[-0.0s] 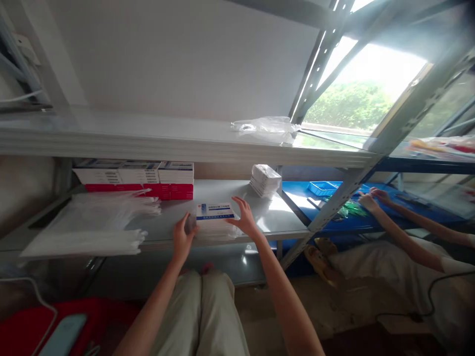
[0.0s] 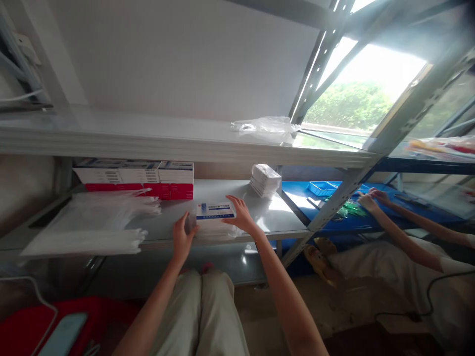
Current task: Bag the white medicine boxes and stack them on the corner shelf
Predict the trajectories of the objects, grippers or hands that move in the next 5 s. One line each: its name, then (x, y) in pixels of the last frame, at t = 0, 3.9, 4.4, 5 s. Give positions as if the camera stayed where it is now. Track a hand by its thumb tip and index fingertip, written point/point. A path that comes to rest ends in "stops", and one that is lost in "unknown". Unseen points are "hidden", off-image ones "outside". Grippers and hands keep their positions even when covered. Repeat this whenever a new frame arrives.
stack of white and blue medicine boxes: (215, 216) hidden hidden (169, 166)
clear plastic bag: (214, 230) (207, 218) stops
left hand: (198, 225)/(189, 212) (188, 230)/(193, 228) (186, 227)/(192, 226) (201, 234)/(206, 223)

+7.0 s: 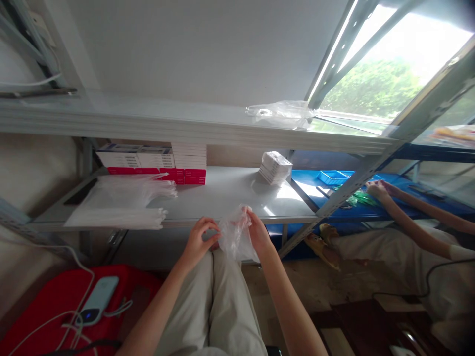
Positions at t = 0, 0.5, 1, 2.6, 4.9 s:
clear plastic bag: (236, 237) (238, 235) (237, 237) (215, 227) (217, 218)
left hand: (221, 235)/(218, 233) (231, 245)/(229, 242) (233, 241)/(230, 241) (188, 205)/(190, 208) (197, 238)/(196, 234)

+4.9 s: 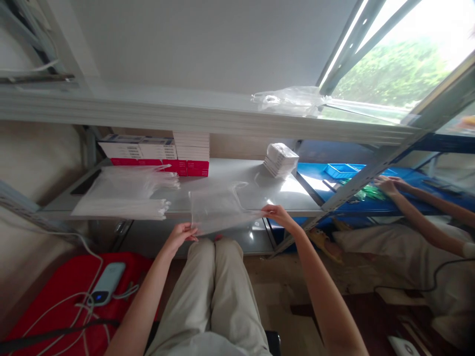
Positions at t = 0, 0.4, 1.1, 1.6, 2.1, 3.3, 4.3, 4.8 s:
clear plastic bag: (219, 210) (221, 216) (218, 225) (210, 208) (155, 190) (142, 201) (141, 189) (141, 189)
clear plastic bag: (283, 153) (283, 153) (283, 153) (283, 153) (283, 153) (283, 153) (278, 159) (275, 160)
left hand: (199, 229)/(198, 225) (201, 236)/(201, 221) (199, 243)/(194, 222) (180, 229)/(182, 226) (106, 207)/(109, 209) (96, 209)/(78, 214) (221, 188)/(223, 189) (221, 186)/(221, 190)
right hand: (261, 214)/(260, 214) (269, 231)/(265, 223) (195, 200)/(198, 200) (195, 177)/(194, 178) (101, 149)/(106, 148) (92, 166)/(109, 162) (273, 148)/(273, 152) unknown

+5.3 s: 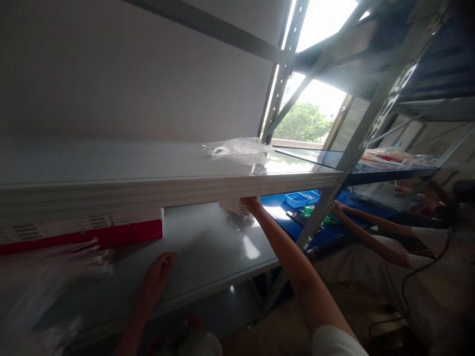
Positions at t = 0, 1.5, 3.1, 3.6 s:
stack of white and blue medicine boxes: (236, 207) (189, 265) (191, 259) (191, 260)
clear plastic bag: (236, 206) (190, 258) (192, 270) (191, 275)
left hand: (174, 259)/(176, 258) (188, 298)/(186, 297) (166, 260)/(172, 256) (163, 262)/(171, 263)
right hand: (238, 191)/(236, 189) (196, 289)/(197, 288) (212, 243)/(207, 245) (215, 242)/(208, 245)

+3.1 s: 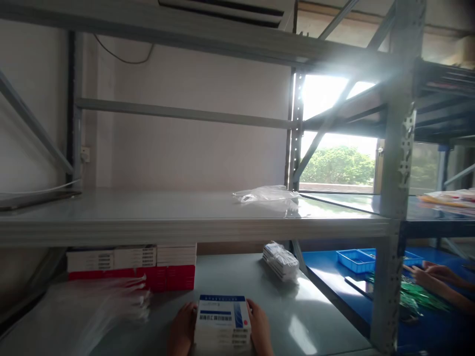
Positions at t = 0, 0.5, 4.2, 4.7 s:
stack of white and blue medicine boxes: (222, 321) (222, 321) (133, 242) (133, 242)
clear plastic bag: (222, 341) (222, 349) outside outside
left hand: (196, 314)/(202, 312) (193, 316)/(200, 320) outside/(179, 337) outside

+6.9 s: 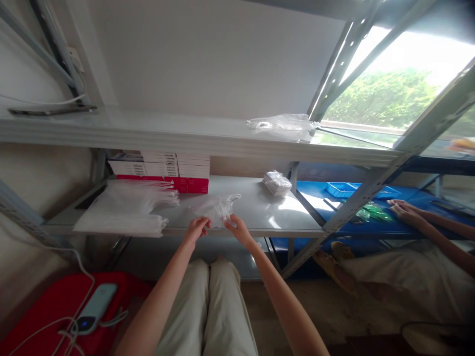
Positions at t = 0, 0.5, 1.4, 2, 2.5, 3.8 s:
clear plastic bag: (216, 209) (217, 211) (217, 218) (218, 223) (218, 231) (128, 208)
right hand: (224, 222)/(224, 221) (226, 225)/(225, 224) (253, 225)/(251, 218) (261, 233)/(259, 232) (212, 213)/(211, 203) (116, 169)/(120, 166)

